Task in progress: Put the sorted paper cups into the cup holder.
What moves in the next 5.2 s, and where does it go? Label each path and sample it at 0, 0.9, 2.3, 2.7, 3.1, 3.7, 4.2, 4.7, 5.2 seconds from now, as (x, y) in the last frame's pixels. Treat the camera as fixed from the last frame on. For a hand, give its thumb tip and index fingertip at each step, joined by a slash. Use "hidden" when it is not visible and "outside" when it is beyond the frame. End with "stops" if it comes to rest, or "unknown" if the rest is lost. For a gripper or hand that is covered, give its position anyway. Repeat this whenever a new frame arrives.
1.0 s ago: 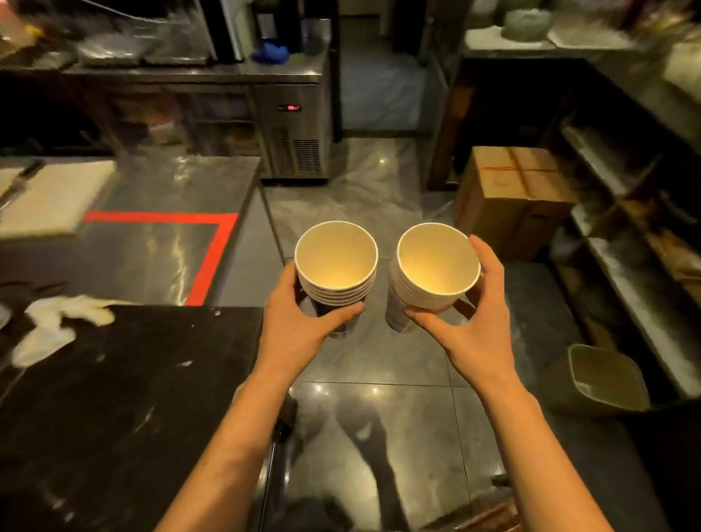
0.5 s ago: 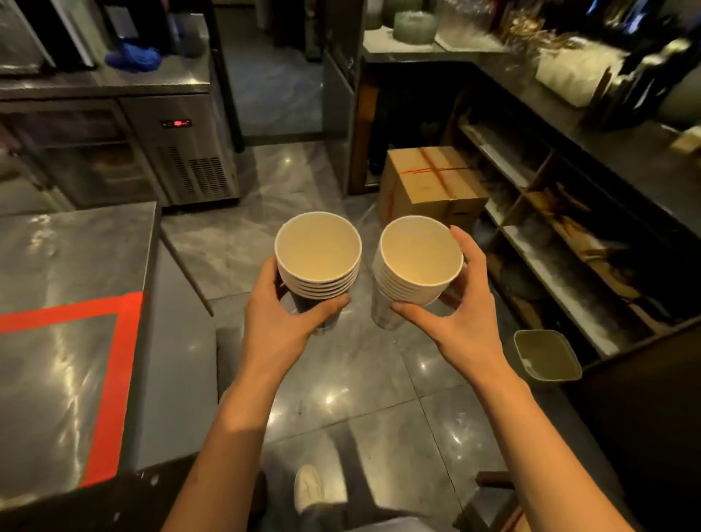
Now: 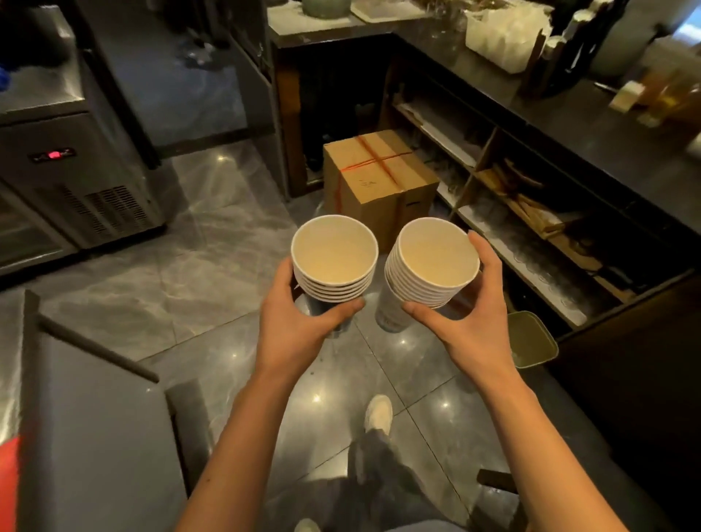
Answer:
stack of blue paper cups: (334, 270) (497, 74) (594, 68) stops
stack of white paper cups: (425, 272) (547, 86) (638, 58) (637, 46) (622, 21) outside outside (581, 21) outside
left hand: (363, 306)/(314, 243) (509, 85)/(492, 59) (595, 76)/(591, 61) (597, 56)/(599, 32) (610, 21)/outside outside outside/(580, 0) (579, 8)/(577, 23) outside
right hand: (402, 305)/(464, 231) (528, 96)/(581, 66) (620, 66)/(667, 49) (626, 51)/(671, 32) (635, 5)/(654, 6) outside outside (602, 4)/(582, 35) outside

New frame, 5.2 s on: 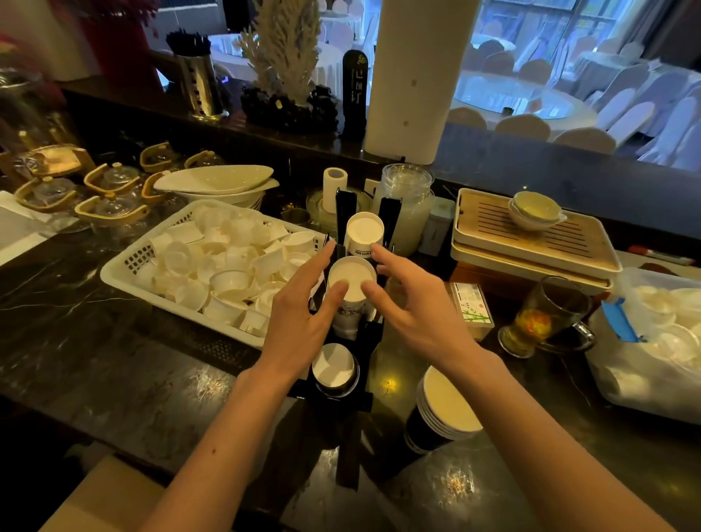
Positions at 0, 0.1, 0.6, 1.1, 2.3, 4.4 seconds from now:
stack of blue paper cups: (440, 411) (440, 411) (440, 411) (440, 411) (389, 429) (346, 361)
left hand: (345, 283)/(336, 243) (348, 282)/(343, 249) (360, 305)/(350, 269) (471, 459)/(434, 368) (359, 355)/(352, 305) (312, 378)/(320, 355)
right hand: (364, 283)/(369, 242) (361, 286)/(361, 248) (400, 308)/(408, 260) (491, 424)/(494, 369) (427, 360)/(420, 318) (368, 346)/(353, 373)

